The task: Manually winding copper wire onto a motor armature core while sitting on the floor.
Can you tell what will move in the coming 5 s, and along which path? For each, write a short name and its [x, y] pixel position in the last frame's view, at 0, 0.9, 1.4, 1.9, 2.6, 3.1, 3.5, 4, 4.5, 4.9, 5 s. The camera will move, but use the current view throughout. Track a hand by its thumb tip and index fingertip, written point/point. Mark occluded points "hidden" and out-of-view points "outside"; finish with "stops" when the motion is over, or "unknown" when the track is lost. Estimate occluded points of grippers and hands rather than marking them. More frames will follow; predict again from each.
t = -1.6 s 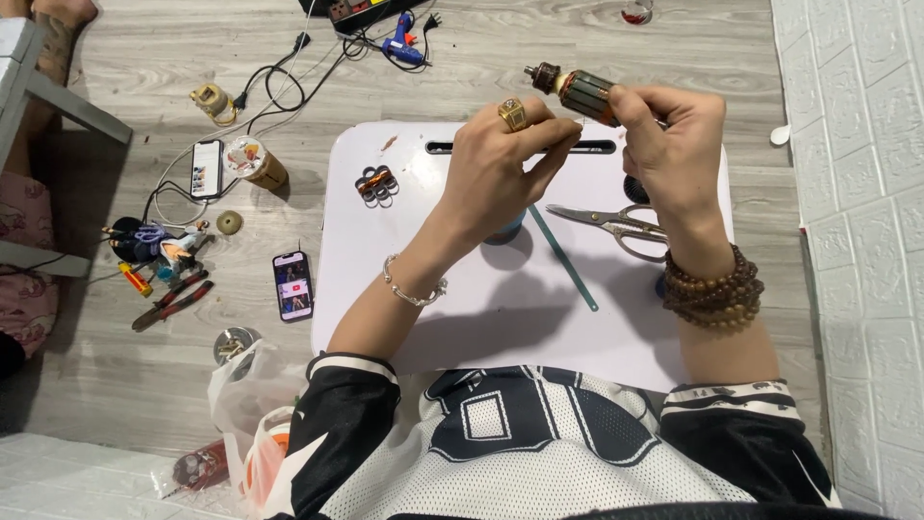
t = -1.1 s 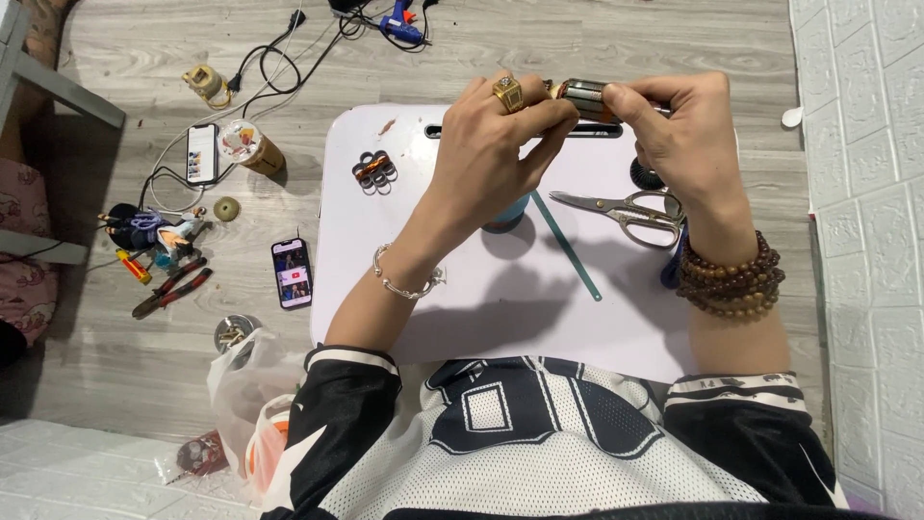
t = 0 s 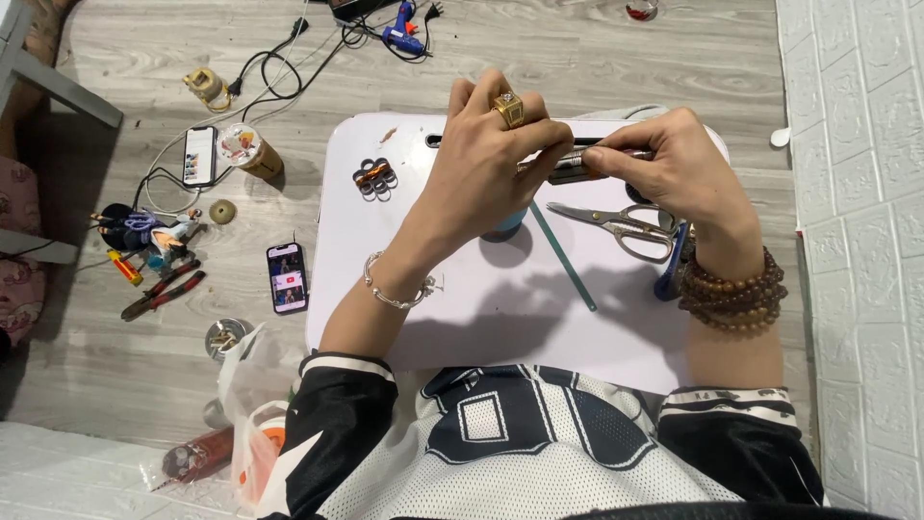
motor armature with copper wire windings: [580, 165] [582, 188] [585, 200] [579, 200] [570, 192] [594, 202] [590, 206] [581, 213] stops
left hand: [573, 135]/[563, 148] [576, 147]/[571, 149] [576, 159]/[572, 158] [567, 159]/[569, 162] [556, 159]/[548, 167] [579, 175]/[583, 175] [574, 172]/[578, 171] [564, 162]/[569, 171] [551, 153]/[558, 165] [562, 152]/[559, 157] [563, 151]/[560, 155]
right hand: [586, 156]/[584, 173] [595, 190]/[589, 171] [599, 211]/[597, 181] [598, 222]/[598, 174] [579, 221]/[585, 167] [603, 210]/[612, 186] [573, 232]/[594, 179] [561, 226]/[590, 186] [560, 225]/[591, 195] [558, 242]/[593, 189] [562, 235]/[590, 184]

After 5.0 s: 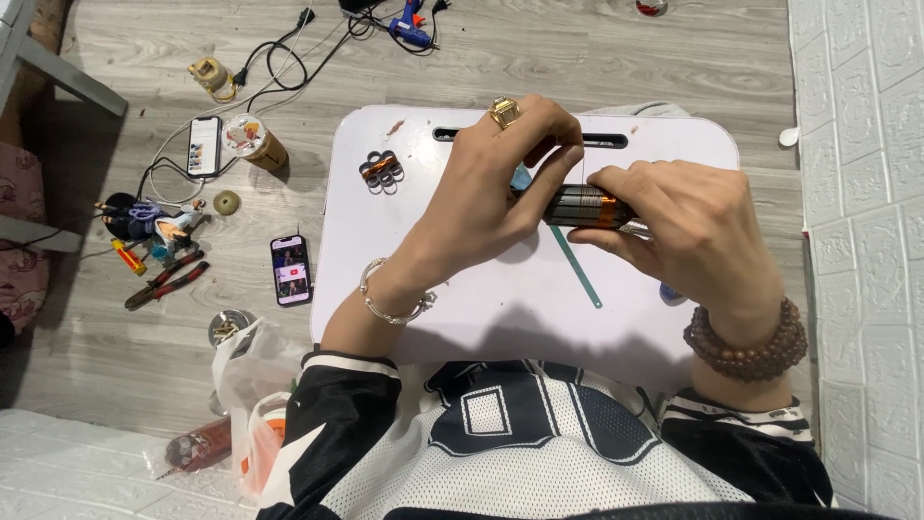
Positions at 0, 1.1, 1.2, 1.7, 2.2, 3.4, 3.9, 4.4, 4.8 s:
motor armature with copper wire windings: [583, 207] [567, 194] [568, 191] [583, 197] [574, 206] [570, 193] [566, 204] [566, 187] [593, 195]
left hand: [573, 148]/[570, 152] [553, 154]/[546, 156] [557, 148]/[553, 150] [565, 167]/[570, 164] [558, 166]/[555, 171] [555, 163]/[547, 167] [548, 175]/[537, 181] [547, 161]/[536, 167] [575, 179]/[566, 183]
right hand: [568, 233]/[598, 182] [599, 167]/[578, 176] [602, 168]/[587, 170] [566, 220]/[597, 170] [564, 212]/[589, 177] [570, 187]/[590, 164] [611, 184]/[586, 194] [589, 172]/[595, 171] [578, 216]/[605, 162]

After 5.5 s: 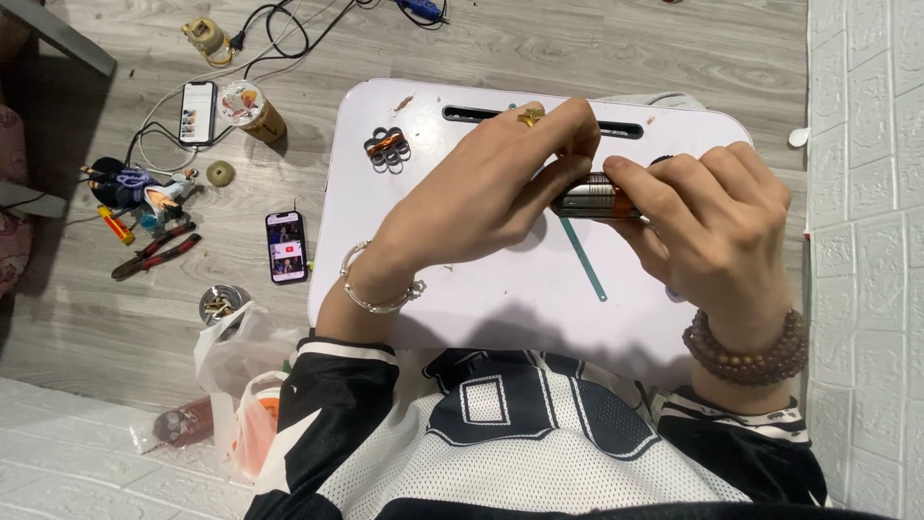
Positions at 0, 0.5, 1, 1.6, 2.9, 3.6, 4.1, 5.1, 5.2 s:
motor armature with copper wire windings: [596, 196] [592, 187] [599, 184] [619, 236] [624, 178] [619, 199] [667, 165] [646, 168] [647, 166]
left hand: [587, 159]/[576, 165] [582, 153]/[570, 156] [589, 155]/[574, 153] [595, 184]/[583, 195] [605, 175]/[593, 181] [616, 162]/[607, 174] [633, 204]/[670, 120] [627, 197]/[607, 165] [627, 186]/[601, 174]
right hand: [600, 204]/[615, 162] [596, 174]/[611, 149] [591, 213]/[618, 151] [632, 242]/[659, 213] [610, 198]/[636, 155] [608, 210]/[636, 175] [655, 181]/[675, 134] [628, 186]/[658, 140] [628, 189]/[664, 139]

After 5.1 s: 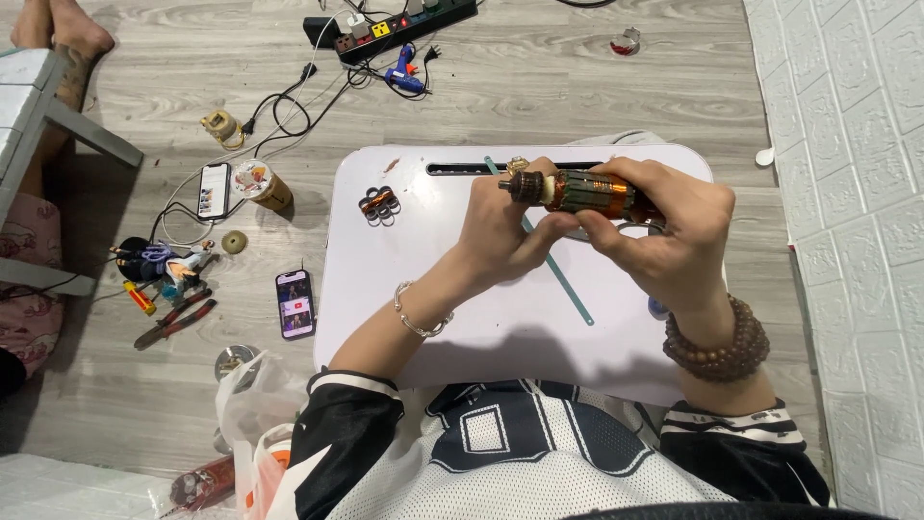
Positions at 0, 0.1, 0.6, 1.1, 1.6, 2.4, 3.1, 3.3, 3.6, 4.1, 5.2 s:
motor armature with copper wire windings: [589, 194] [589, 192] [574, 189] [578, 191] [573, 192] [572, 187] [569, 180] [573, 178] [597, 145] [583, 167] [584, 176]
left hand: [574, 219]/[561, 196] [572, 210]/[557, 203] [555, 187]/[537, 208] [567, 196]/[546, 201] [560, 195]/[548, 201] [570, 212]/[528, 220] [573, 195]/[528, 222] [567, 198]/[536, 213] [567, 172]/[567, 149] [576, 184]/[538, 209] [577, 198]/[539, 211]
right hand: [575, 210]/[595, 169] [573, 212]/[598, 168] [559, 213]/[580, 161] [571, 211]/[580, 170] [572, 215]/[579, 170] [564, 214]/[581, 164] [574, 203]/[574, 150] [564, 195]/[576, 147] [604, 163]/[605, 129] [591, 185]/[587, 142] [602, 197]/[590, 150]

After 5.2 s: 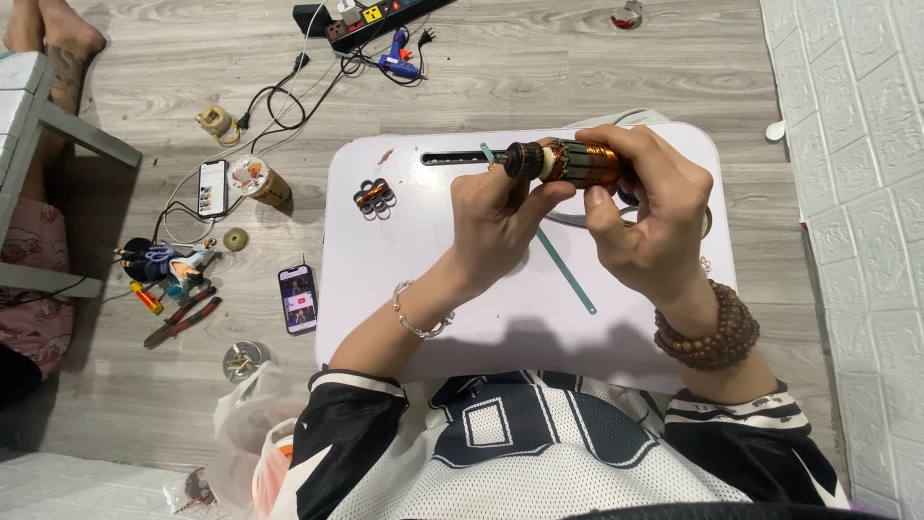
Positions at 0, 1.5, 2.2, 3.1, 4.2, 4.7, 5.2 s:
motor armature with copper wire windings: [576, 163] [574, 161] [568, 158] [554, 168] [554, 178] [561, 184] [565, 181]
left hand: [570, 186]/[531, 201] [570, 187]/[528, 192] [575, 184]/[547, 195] [562, 189]/[543, 215] [561, 214]/[524, 237] [569, 220]/[565, 190] [559, 217]/[567, 178]
right hand: [595, 185]/[582, 136] [591, 194]/[572, 141] [585, 195]/[588, 115] [556, 218]/[599, 169] [537, 223]/[582, 189] [543, 229]/[595, 197] [544, 221]/[600, 191]

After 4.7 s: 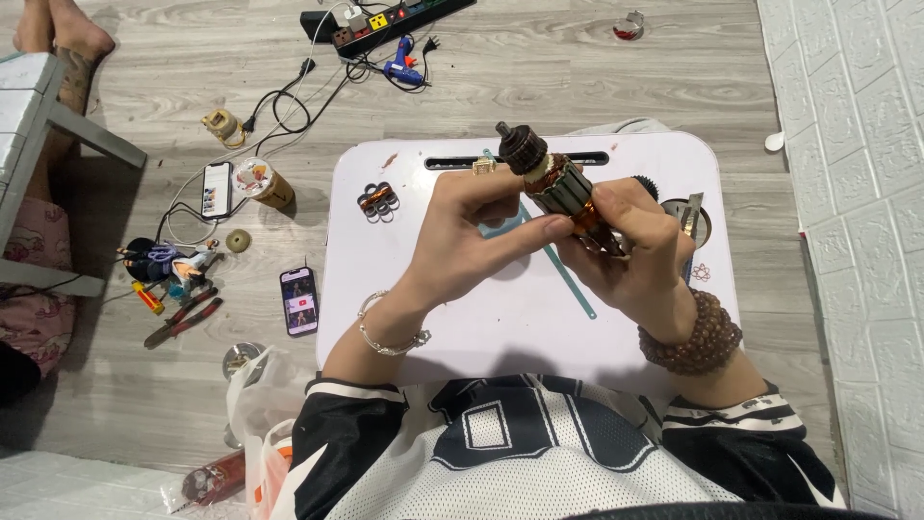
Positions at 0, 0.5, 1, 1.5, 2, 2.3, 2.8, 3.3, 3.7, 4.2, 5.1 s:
motor armature with copper wire windings: [563, 189] [567, 186] [566, 191] [566, 196] [567, 194] [567, 190] [564, 189] [562, 191] [575, 191] [592, 156] [563, 180]
left hand: [570, 224]/[567, 195] [561, 221]/[569, 183] [568, 230]/[575, 194] [569, 233]/[575, 198] [572, 234]/[579, 206] [562, 230]/[569, 204] [569, 228]/[571, 211] [570, 226]/[552, 239] [570, 223]/[569, 227] [555, 200]/[560, 191] [548, 210]/[551, 205]
right hand: [544, 233]/[596, 202] [546, 225]/[601, 196] [551, 220]/[603, 206] [559, 214]/[607, 211] [561, 216]/[604, 214] [558, 214]/[604, 208] [558, 214]/[602, 212] [558, 216]/[599, 216] [562, 221]/[615, 209] [613, 186]/[635, 155] [585, 191]/[607, 166]

